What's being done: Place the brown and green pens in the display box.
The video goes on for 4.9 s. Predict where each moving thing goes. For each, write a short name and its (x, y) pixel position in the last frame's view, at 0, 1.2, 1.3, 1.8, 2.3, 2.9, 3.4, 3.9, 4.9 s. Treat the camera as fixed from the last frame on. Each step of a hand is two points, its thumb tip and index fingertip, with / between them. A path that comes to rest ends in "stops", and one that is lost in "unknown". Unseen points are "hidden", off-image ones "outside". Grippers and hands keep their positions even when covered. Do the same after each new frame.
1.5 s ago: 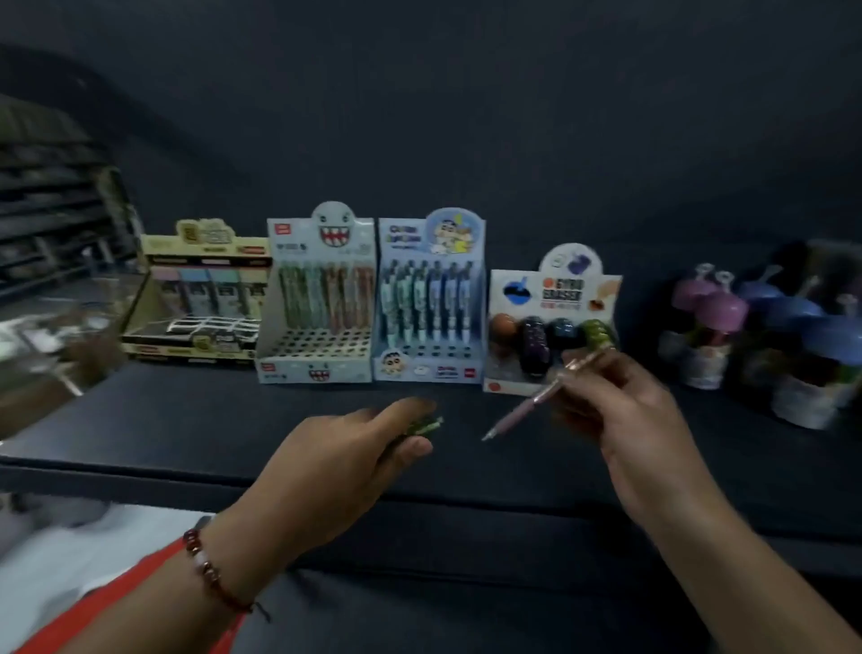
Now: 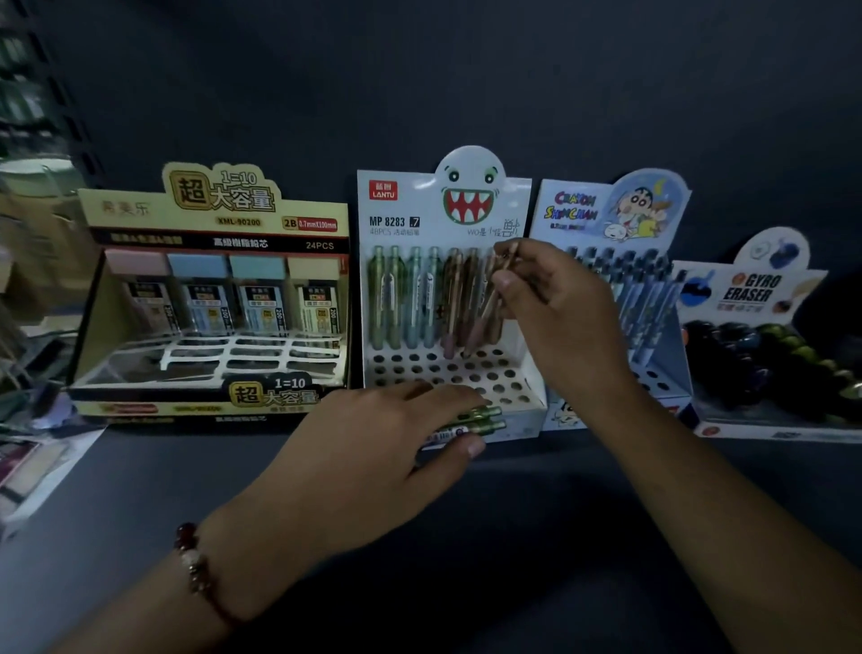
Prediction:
brown pen: (490, 302) (470, 308) (467, 305) (450, 296) stops
green pen: (469, 418) (453, 406) (450, 400) (402, 342) (465, 338) (393, 293) (373, 302) stops
green pen: (471, 430) (458, 417) (452, 411) (402, 353) (418, 363) (457, 436) (461, 437) (448, 399) (539, 350)
left hand: (485, 430)/(491, 389) (471, 418)/(477, 374) (469, 413)/(473, 368) (429, 362)/(424, 313) (427, 360)/(440, 333) (470, 429)/(472, 429) (473, 428)/(469, 441) (459, 409)/(472, 379) (484, 483)/(470, 369)
right hand: (500, 271)/(498, 243) (470, 286)/(475, 275) (466, 294)/(479, 249) (424, 353)/(418, 367) (488, 296)/(466, 296) (396, 270)/(390, 249) (368, 293)/(369, 261) (474, 332)/(449, 318) (580, 315)/(587, 320)

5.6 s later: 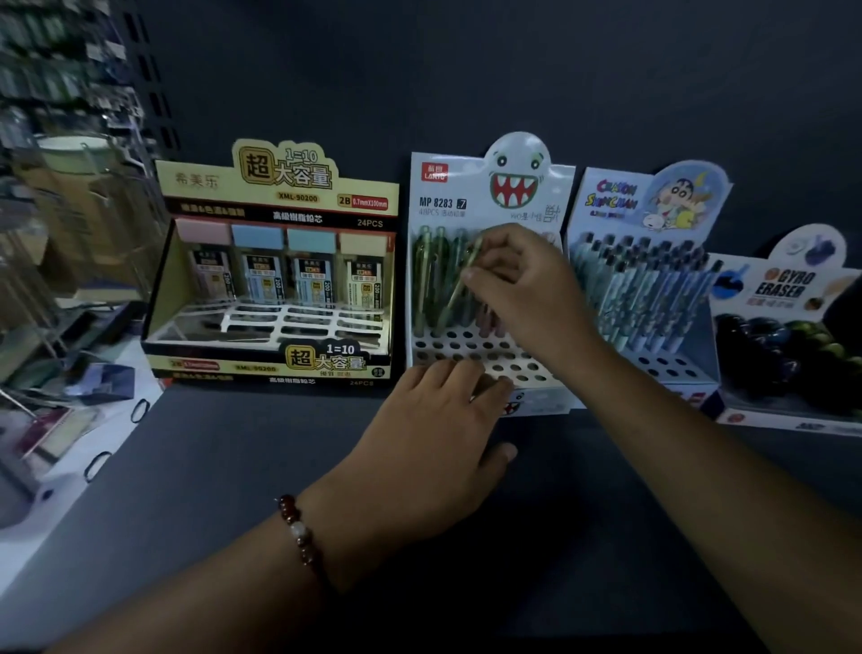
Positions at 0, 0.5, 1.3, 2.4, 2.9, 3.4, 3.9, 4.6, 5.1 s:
green pen: (458, 286) (440, 287) hidden hidden hidden hidden hidden hidden hidden
left hand: (520, 440)/(511, 373) (517, 440)/(511, 368) outside unknown
right hand: (465, 266)/(472, 248) (440, 272)/(441, 254) outside unknown

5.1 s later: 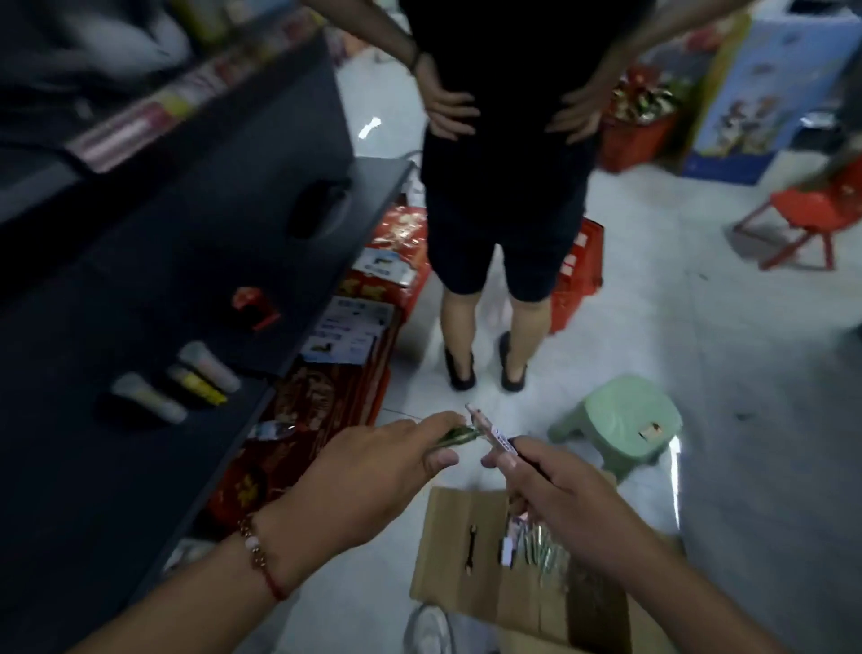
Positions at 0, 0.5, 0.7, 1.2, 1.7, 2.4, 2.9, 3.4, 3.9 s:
pinkish-brown pen: (504, 445) (170, 612) outside hidden hidden hidden hidden hidden hidden
teal pen: (461, 433) outside outside hidden hidden hidden hidden hidden hidden
green pen: (453, 440) (69, 627) outside hidden hidden hidden hidden hidden hidden
left hand: (457, 453)/(470, 407) outside/(95, 589) outside unknown
right hand: (499, 452)/(487, 472) (91, 616)/(77, 616) outside unknown

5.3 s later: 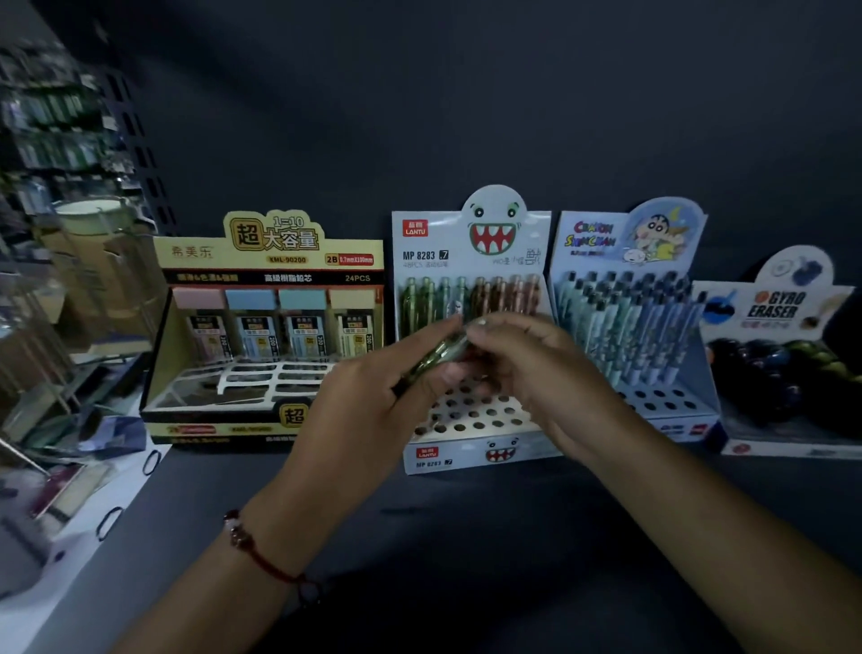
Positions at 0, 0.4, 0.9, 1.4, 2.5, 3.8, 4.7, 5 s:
teal pen: (444, 351) (488, 302) (463, 321) (451, 334) (437, 307) hidden hidden hidden
green pen: (423, 367) (417, 417) (381, 417) (386, 432) (395, 388) (433, 336) (413, 338) (414, 339)
left hand: (458, 373)/(460, 308) (413, 427)/(437, 371) (403, 429)/(405, 395) (412, 434)/(413, 413) (399, 409)/(389, 390) (439, 518)/(452, 465) (438, 509)/(450, 468) (433, 517)/(450, 476)
right hand: (468, 332)/(457, 344) (531, 234)/(518, 237) (476, 278)/(477, 262) (455, 302)/(457, 291) (414, 378)/(394, 366) (447, 293)/(445, 257) (414, 317)/(415, 289) (415, 325)/(419, 292)

